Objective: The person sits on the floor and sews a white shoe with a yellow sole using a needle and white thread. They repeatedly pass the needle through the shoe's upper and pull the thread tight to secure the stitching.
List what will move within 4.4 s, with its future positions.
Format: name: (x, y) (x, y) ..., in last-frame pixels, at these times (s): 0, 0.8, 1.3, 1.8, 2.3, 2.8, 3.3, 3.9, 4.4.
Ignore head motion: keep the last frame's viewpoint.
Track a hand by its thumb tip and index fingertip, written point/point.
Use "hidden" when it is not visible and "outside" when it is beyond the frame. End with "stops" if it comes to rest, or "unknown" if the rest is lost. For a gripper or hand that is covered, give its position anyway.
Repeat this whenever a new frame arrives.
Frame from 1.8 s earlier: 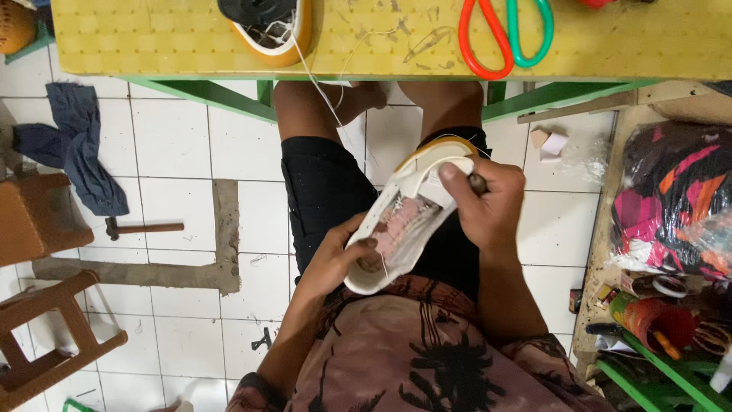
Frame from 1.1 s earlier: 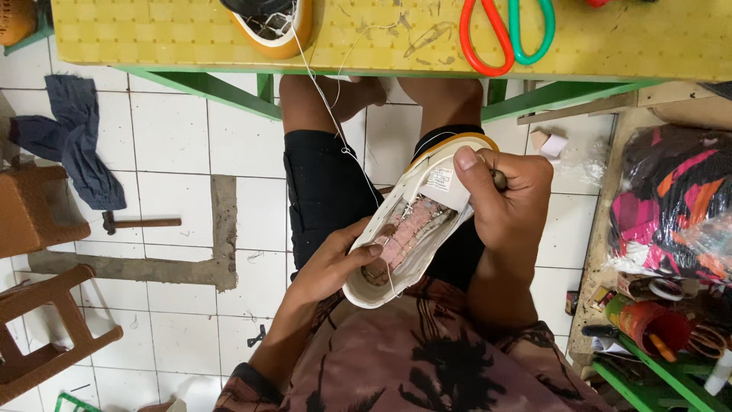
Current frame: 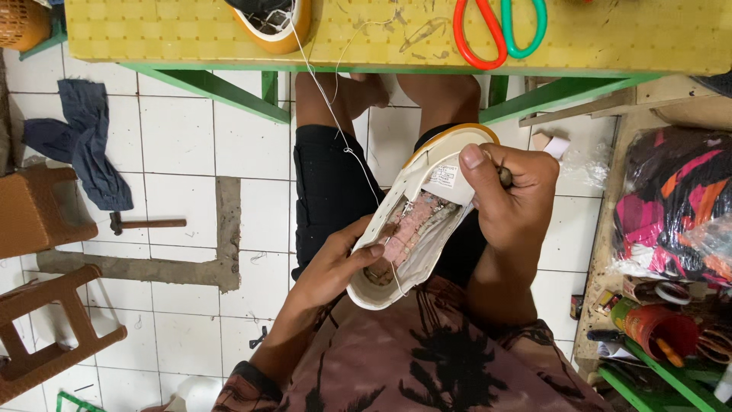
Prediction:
white shoe with yellow sole: (417, 217) (414, 210) (405, 193) (398, 211) (368, 191) (354, 196) (361, 176) (358, 198) (354, 169)
sewing awl with brown handle: (504, 176) (498, 193) (439, 247) (489, 191) hidden hidden hidden hidden (426, 219)
left hand: (381, 250)/(397, 222) (380, 243)/(392, 209) (370, 247)/(361, 199) (341, 246)/(342, 195) (340, 218)/(338, 200) (336, 206)/(354, 206) (383, 272)/(379, 264) (366, 214)/(363, 208) (366, 197)/(373, 183)
right hand: (469, 148)/(478, 209) (455, 178)/(435, 192) (406, 256)/(388, 237) (459, 202)/(447, 169) (441, 218)/(433, 212) (410, 239)/(402, 205) (414, 240)/(413, 227) (373, 273)/(388, 256) (400, 218)/(410, 200)

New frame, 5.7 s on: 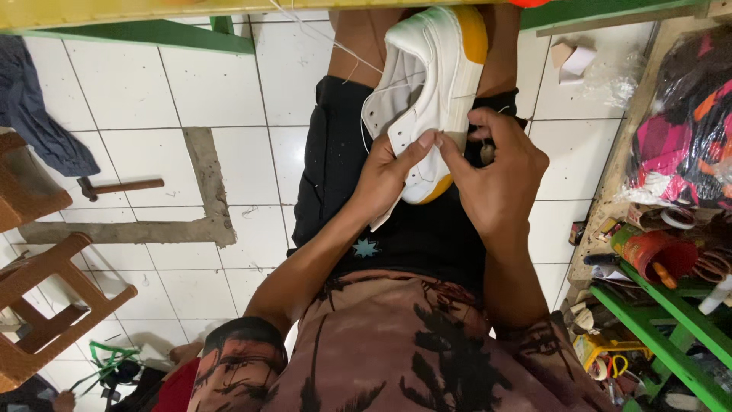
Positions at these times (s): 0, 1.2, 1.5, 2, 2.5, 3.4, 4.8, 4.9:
sewing awl with brown handle: (486, 149) (499, 155) (500, 142) (501, 142) (505, 142) hidden (504, 136) (505, 134)
white sewing thread: (412, 86) (459, 108) (466, 105) (468, 105) (473, 101) (501, 100) stops
left hand: (435, 129)/(447, 142) (408, 165)/(425, 142) (408, 156)/(433, 130) (392, 163)/(423, 124) (397, 166)/(426, 133) (393, 171)/(419, 143) (399, 171)/(423, 149) (400, 170)/(423, 149)
right hand: (442, 136)/(474, 121) (467, 130)/(472, 131) (467, 113)/(474, 136) (469, 115)/(478, 141) (464, 118)/(484, 123) (516, 129)/(497, 109) (497, 131)/(488, 109) (497, 124)/(486, 108)

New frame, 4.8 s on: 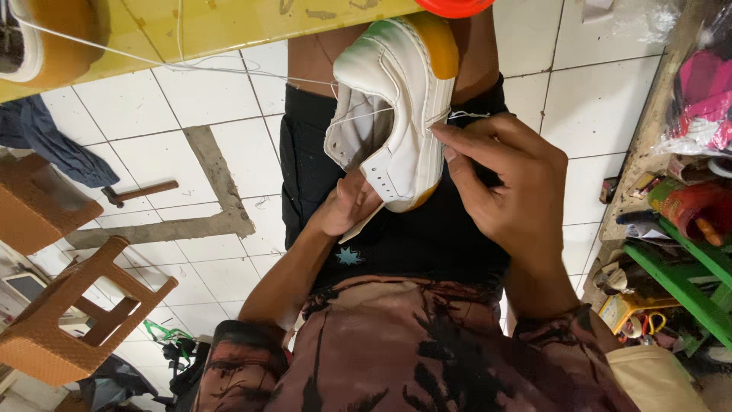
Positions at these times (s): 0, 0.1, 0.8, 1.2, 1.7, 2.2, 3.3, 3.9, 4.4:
white shoe with yellow sole: (398, 110) (399, 110) hidden hidden (396, 111) (389, 127) (393, 138) (382, 142) (385, 145)
sewing awl with brown handle: (460, 157) (460, 156) (464, 163) (460, 162) (446, 151) (447, 150) hidden hidden hidden
white sewing thread: (452, 114) (452, 114) (452, 114) (452, 114) (452, 114) (367, 105) (315, 96) (311, 107) (450, 124)
right hand: (453, 149)/(436, 129) (451, 144)/(434, 129) (441, 137)/(431, 141) (443, 138)/(434, 150) (437, 143)/(435, 154) (430, 145)/(422, 150) (430, 133)/(428, 149) (425, 134)/(419, 141) (486, 146)/(477, 141)

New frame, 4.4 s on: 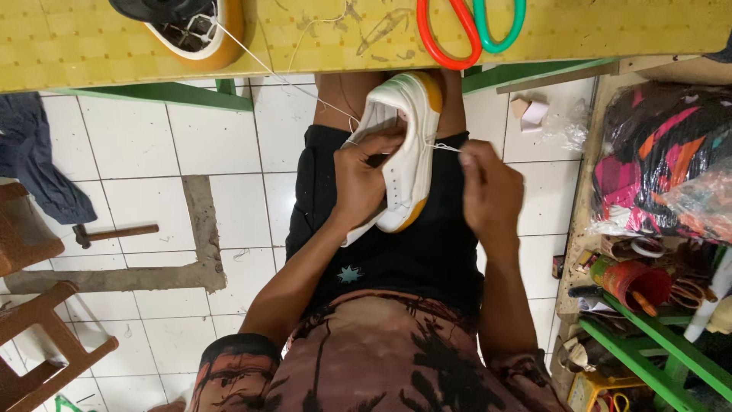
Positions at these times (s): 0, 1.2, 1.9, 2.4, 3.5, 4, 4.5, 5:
white sewing thread: (444, 147) (435, 141) (425, 136) (453, 167) (427, 161) (427, 137) (422, 153) (423, 153)
left hand: (409, 149)/(408, 138) (404, 156)/(415, 150) (395, 166)/(396, 185) (390, 163)/(408, 148) (333, 165)/(337, 174) (380, 140)/(388, 130) (399, 151)/(408, 143) (405, 156)/(403, 153)
right hand: (468, 160)/(462, 160) (441, 145)/(451, 126) (433, 138)/(431, 106) (528, 241)/(527, 216) (415, 167)/(430, 179) (419, 164)/(423, 128) (414, 166)/(417, 164) (417, 167)/(421, 167)

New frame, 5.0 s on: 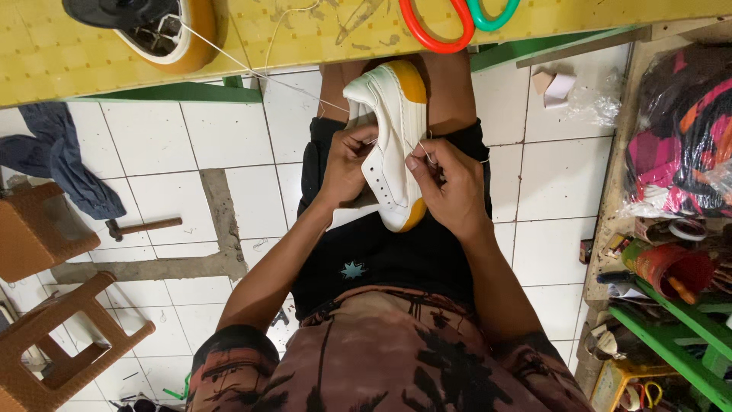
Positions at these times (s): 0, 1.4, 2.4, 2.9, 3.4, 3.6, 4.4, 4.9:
sewing awl with brown handle: (436, 172) (431, 166) (437, 161) (440, 158) (439, 153) (440, 151) (429, 146) (432, 142)
white sewing thread: (419, 147) (423, 140) (439, 100) stops
left hand: (399, 150)/(399, 146) (382, 183)/(392, 165) (363, 192)/(379, 176) (361, 190)/(375, 175) (368, 187)/(384, 171) (367, 188)/(384, 177) (373, 187)/(393, 172) (354, 151)/(381, 132)
right hand: (412, 162)/(417, 162) (419, 153)/(419, 155) (445, 163)/(431, 172) (430, 155)/(416, 142) (431, 152)/(412, 145) (426, 148)/(409, 150) (414, 148)/(410, 147) (413, 144)/(413, 151)

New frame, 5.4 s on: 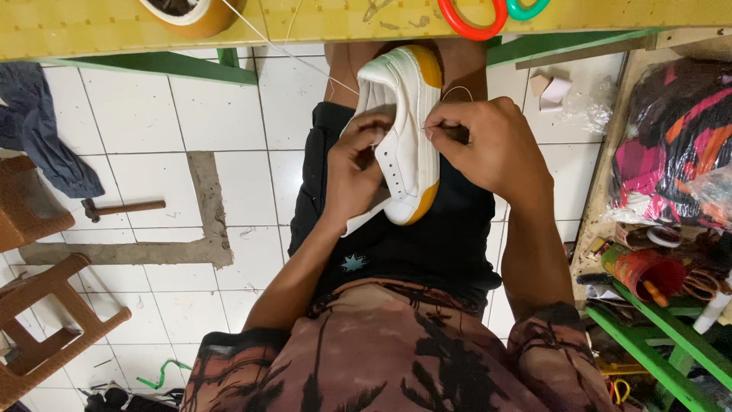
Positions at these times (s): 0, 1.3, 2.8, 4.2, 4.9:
white sewing thread: (456, 88) (456, 90) (445, 139) (462, 149) (438, 148)
left hand: (397, 147)/(398, 139) (412, 145)/(410, 139) (406, 136)/(406, 152) (387, 159)/(399, 145) (362, 154)/(378, 166)
right hand: (437, 131)/(430, 138) (433, 133)/(427, 138) (454, 148)/(450, 157) (517, 203)/(516, 208) (423, 157)/(447, 159)

